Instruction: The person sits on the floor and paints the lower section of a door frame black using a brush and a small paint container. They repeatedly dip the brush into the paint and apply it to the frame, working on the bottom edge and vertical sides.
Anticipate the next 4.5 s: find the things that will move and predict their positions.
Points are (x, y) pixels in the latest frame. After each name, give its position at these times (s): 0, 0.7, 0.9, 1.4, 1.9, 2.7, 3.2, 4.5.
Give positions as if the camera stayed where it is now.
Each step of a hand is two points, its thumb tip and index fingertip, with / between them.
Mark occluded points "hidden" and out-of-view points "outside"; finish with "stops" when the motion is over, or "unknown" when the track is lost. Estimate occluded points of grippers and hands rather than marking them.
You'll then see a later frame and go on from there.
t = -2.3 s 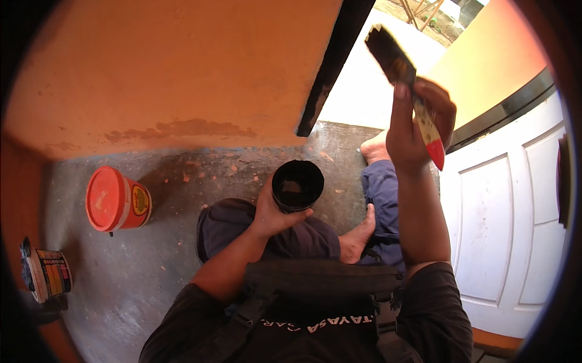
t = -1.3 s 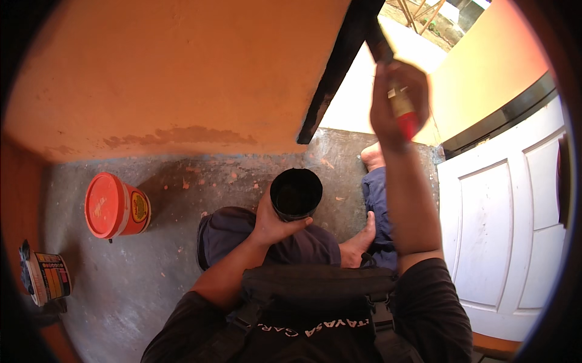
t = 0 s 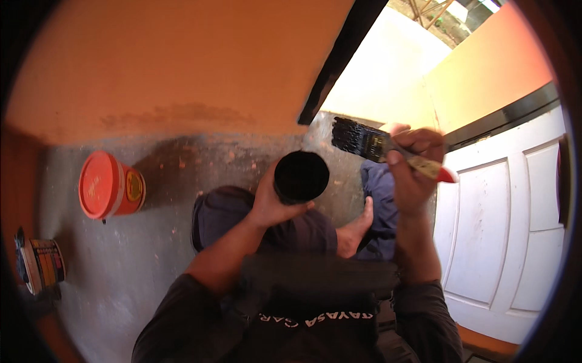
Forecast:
paintbrush with red-tipped handle: (389, 150) (316, 200) (316, 199) (316, 196) (355, 168) (347, 183) (356, 170) (335, 127)
small black paint cup: (301, 177) (309, 197) (308, 198) (308, 195) (310, 184) (315, 187) (304, 176) (291, 176)
left hand: (311, 206)/(294, 160) (314, 219)/(306, 169) (313, 219)/(305, 169) (313, 217)/(306, 167) (314, 212)/(302, 161) (316, 214)/(304, 165) (312, 204)/(296, 159) (306, 205)/(285, 164)
right hand: (384, 154)/(402, 143) (326, 210)/(323, 199) (324, 209)/(321, 197) (324, 207)/(322, 194) (351, 175)/(354, 162) (342, 184)/(348, 174) (370, 168)/(371, 161) (328, 125)/(334, 124)

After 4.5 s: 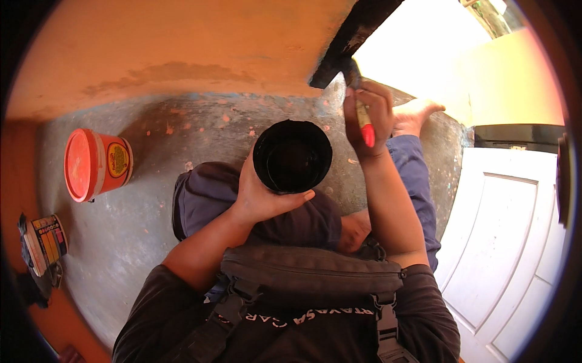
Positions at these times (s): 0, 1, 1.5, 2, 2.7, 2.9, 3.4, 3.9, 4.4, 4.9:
paintbrush with red-tipped handle: (356, 98) (344, 104) (348, 105) (344, 114) (414, 76) (368, 84) (384, 81) (352, 103) (404, 80) (396, 73)
right hand: (348, 94)/(357, 95) (336, 103)/(342, 102) (338, 104)/(345, 103) (335, 112)/(342, 113) (395, 72)/(413, 78) (358, 82)/(368, 86) (371, 74)/(382, 76) (348, 101)/(354, 104) (386, 74)/(398, 79) (380, 65)/(392, 68)

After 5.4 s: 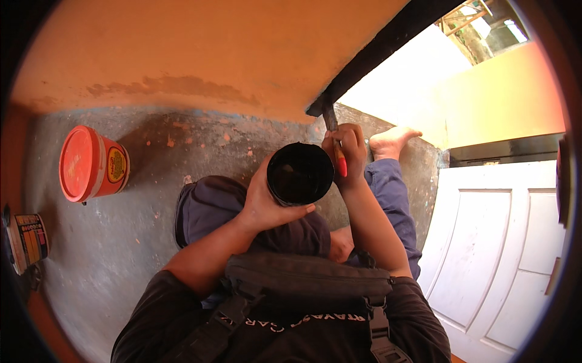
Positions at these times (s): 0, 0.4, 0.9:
paintbrush with red-tipped handle: (335, 136) (410, 105) (369, 127)
right hand: (332, 132)/(337, 134) (396, 96)/(407, 100) (363, 125)/(374, 130)

